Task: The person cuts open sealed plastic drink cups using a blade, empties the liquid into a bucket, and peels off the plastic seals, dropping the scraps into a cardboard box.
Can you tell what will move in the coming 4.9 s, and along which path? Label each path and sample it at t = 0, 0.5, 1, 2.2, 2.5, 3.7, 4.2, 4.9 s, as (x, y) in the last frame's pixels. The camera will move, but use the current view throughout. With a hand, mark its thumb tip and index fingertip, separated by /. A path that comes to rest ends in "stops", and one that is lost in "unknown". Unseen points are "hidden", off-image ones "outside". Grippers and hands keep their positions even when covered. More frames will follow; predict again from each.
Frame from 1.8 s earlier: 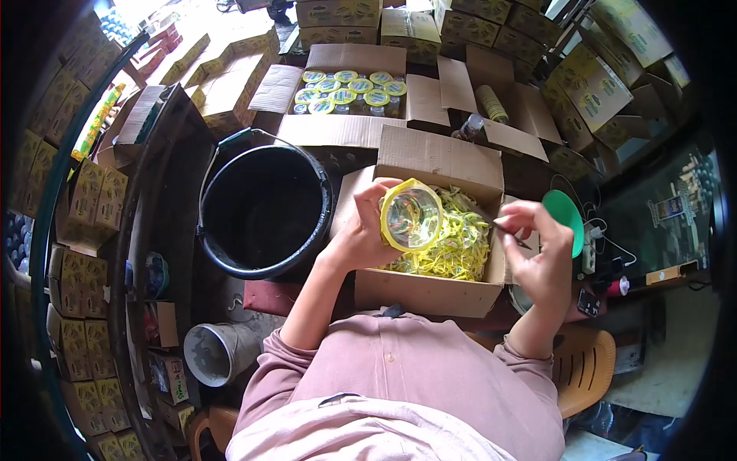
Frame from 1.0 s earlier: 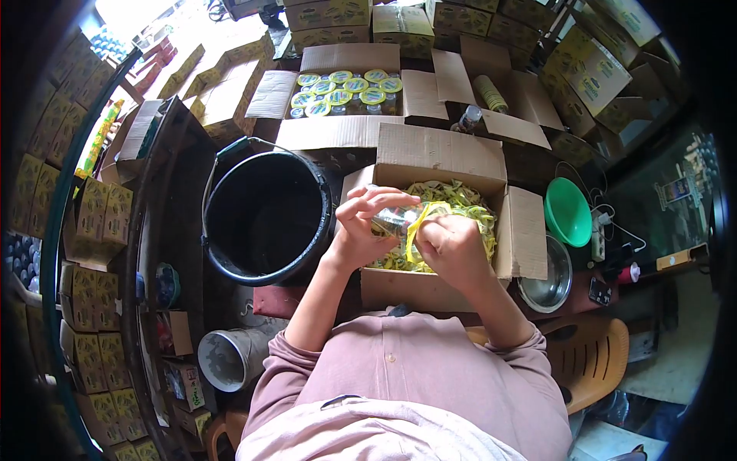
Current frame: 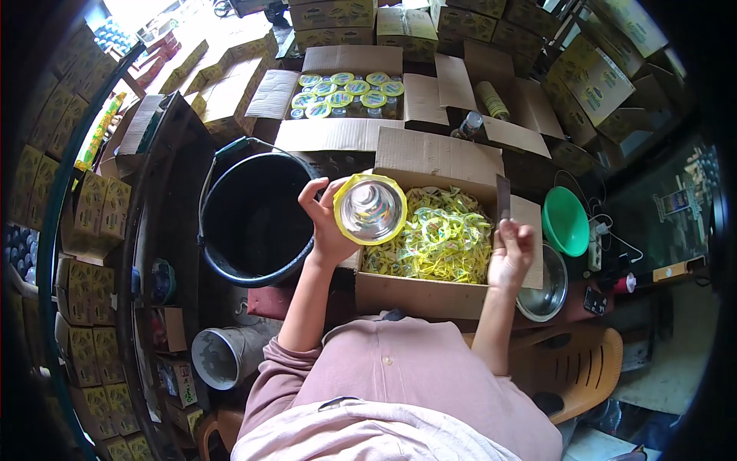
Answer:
clear plastic cup with yellow rim: (370, 210) (375, 208) (376, 219) (391, 223) (402, 233) (395, 226) (391, 225) (402, 236)
small flat metal blade: (503, 203) (446, 207) (430, 218) (433, 208) (435, 201) (436, 206) (441, 212) (444, 221)
left hand: (386, 222)/(332, 180) (393, 238)/(365, 185) (415, 242)/(363, 191) (420, 256)/(379, 198) (422, 267)/(391, 205) (415, 264)/(387, 197) (411, 260)/(386, 202) (416, 276)/(400, 210)
right hand: (507, 225)/(517, 236) (435, 227)/(450, 205) (427, 226)/(435, 217) (426, 228)/(434, 215) (433, 220)/(438, 207) (431, 227)/(436, 214) (436, 234)/(442, 225) (438, 241)/(446, 232)

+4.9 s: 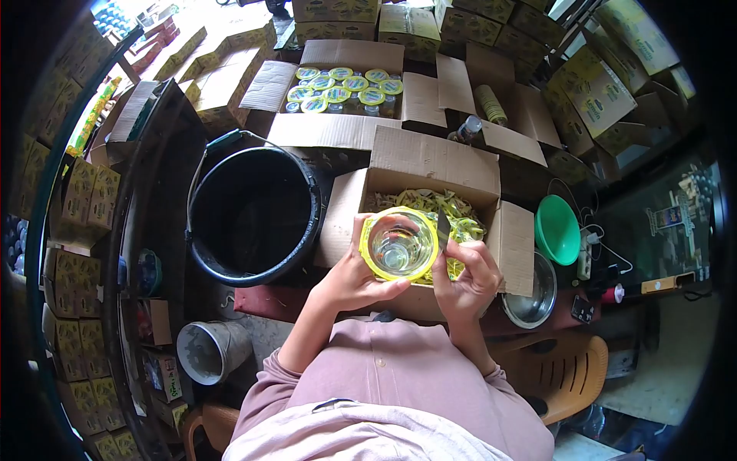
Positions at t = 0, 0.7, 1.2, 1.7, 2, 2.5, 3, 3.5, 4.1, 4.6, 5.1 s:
left hand: (411, 286)/(399, 217) (409, 295)/(404, 230) (406, 294)/(404, 233) (412, 277)/(401, 224) (407, 276)/(404, 230) (407, 288)/(409, 236) (410, 264)/(395, 206) (418, 281)/(409, 222) (411, 280)/(408, 226) (411, 284)/(412, 233) (413, 286)/(416, 231)

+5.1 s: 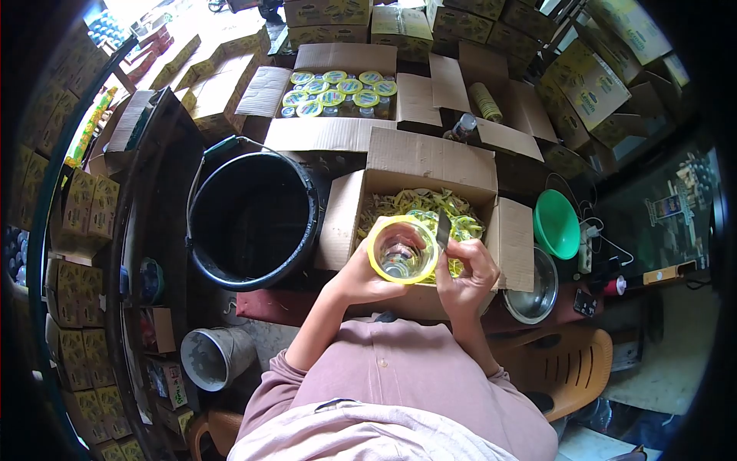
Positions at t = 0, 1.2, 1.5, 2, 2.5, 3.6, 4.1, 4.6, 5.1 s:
clear plastic cup with yellow rim: (403, 250) (403, 251) (400, 238) (404, 243) (409, 252) (408, 247) (407, 246) (408, 248) (401, 234)
left hand: (411, 284)/(413, 229) (417, 290)/(403, 222) (419, 270)/(397, 219) (418, 273)/(407, 220) (414, 281)/(415, 229) (422, 276)/(413, 222) (422, 275)/(413, 220) (416, 278)/(414, 225) (412, 265)/(400, 214)

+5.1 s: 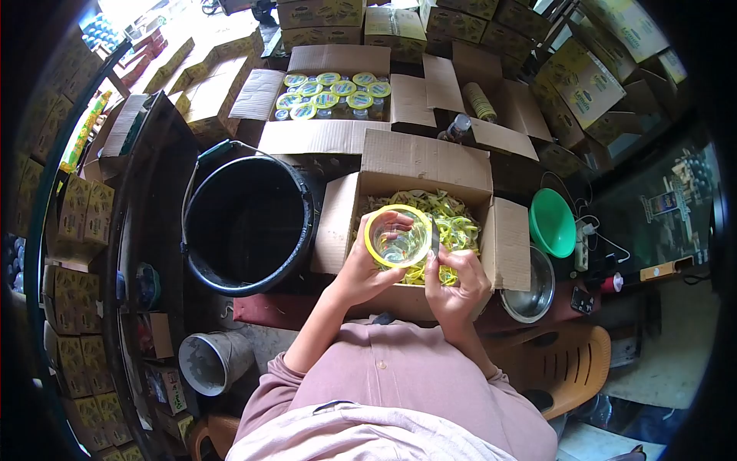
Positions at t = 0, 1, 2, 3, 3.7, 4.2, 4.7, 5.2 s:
clear plastic cup with yellow rim: (397, 237) (403, 251) (395, 248) (397, 247) (402, 245) (405, 252) (399, 251) (406, 264)
left hand: (409, 268)/(396, 217) (408, 279)/(402, 226) (417, 272)/(396, 224) (413, 273)/(393, 224) (410, 275)/(399, 223) (410, 282)/(405, 231) (415, 277)/(404, 231) (417, 294)/(416, 243)

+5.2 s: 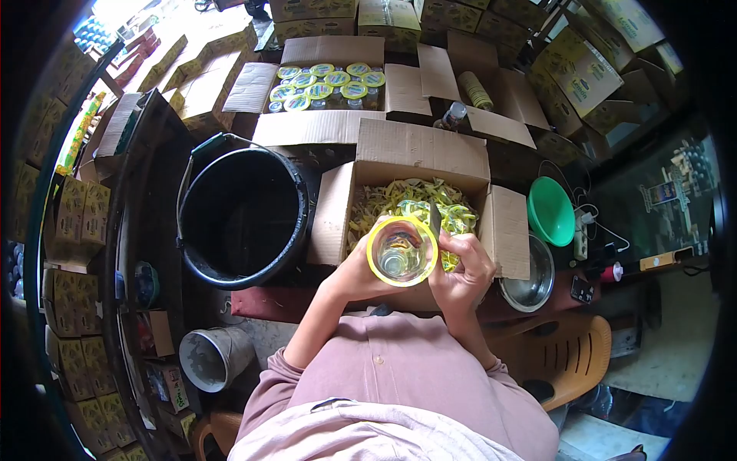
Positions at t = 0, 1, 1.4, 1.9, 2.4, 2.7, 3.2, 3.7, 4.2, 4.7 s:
small flat metal blade: (434, 219) (440, 224) (439, 232) (441, 229) (440, 227) (440, 228) (434, 235) (439, 233) stops
left hand: (414, 283)/(412, 229) (407, 271)/(400, 217) (415, 269)/(398, 211) (409, 277)/(403, 223) (409, 287)/(409, 226) (408, 291)/(412, 232) (405, 294)/(417, 240) (419, 282)/(412, 224) (412, 287)/(414, 233) (415, 288)/(419, 236)

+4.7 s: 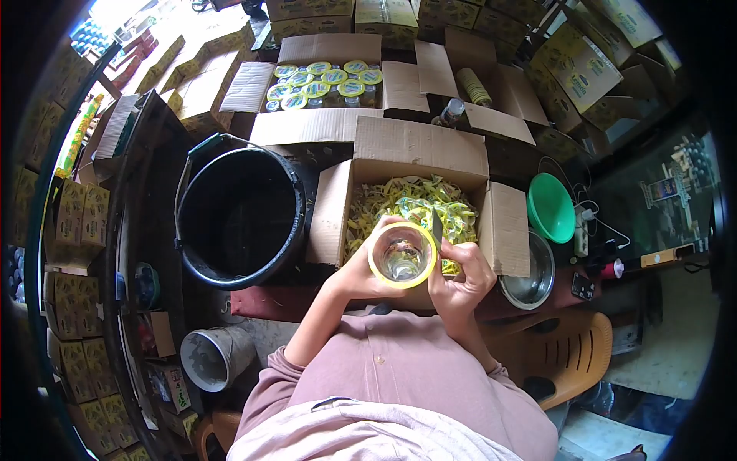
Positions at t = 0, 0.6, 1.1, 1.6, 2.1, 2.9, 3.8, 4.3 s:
clear plastic cup with yellow rim: (403, 256) (401, 242) (405, 252) (394, 250) (394, 241) (417, 241) (395, 229) (261, 216)
small flat metal blade: (436, 229) (435, 228) (437, 225) (470, 219) (477, 236) (497, 259) stops
left hand: (413, 287)/(416, 234) (414, 269)/(406, 216) (414, 288)/(417, 230) (404, 280)/(410, 226) (408, 269)/(407, 221) (429, 270)/(423, 216) (230, 252)/(237, 263) (169, 289)/(151, 284)
right hand: (434, 252)/(439, 244) (432, 251)/(438, 241) (436, 248)/(441, 238) (461, 238)/(470, 236) (480, 248)/(498, 214) (426, 273)/(449, 220) (397, 252)/(410, 217) (279, 215)/(266, 208)

